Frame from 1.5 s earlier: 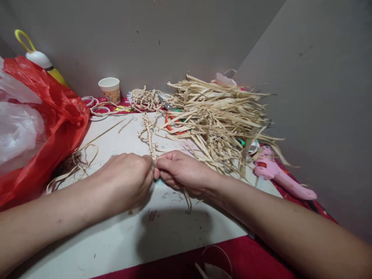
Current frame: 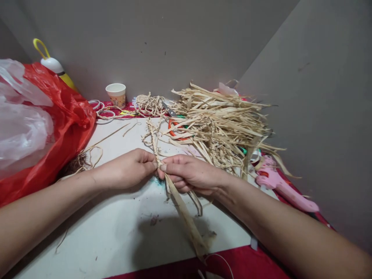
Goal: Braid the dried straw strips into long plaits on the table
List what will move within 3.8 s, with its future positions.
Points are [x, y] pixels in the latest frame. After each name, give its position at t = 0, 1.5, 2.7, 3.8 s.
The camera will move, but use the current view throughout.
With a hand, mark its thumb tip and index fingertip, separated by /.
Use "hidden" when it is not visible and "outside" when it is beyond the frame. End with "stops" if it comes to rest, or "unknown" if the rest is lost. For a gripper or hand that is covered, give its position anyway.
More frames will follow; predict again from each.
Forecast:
left hand: [160, 170]/[161, 179] [162, 171]/[157, 182] [161, 171]/[161, 183] [157, 205]/[163, 199]
right hand: [158, 167]/[163, 177] [162, 191]/[175, 204] [162, 171]/[178, 178] [159, 174]/[162, 184]

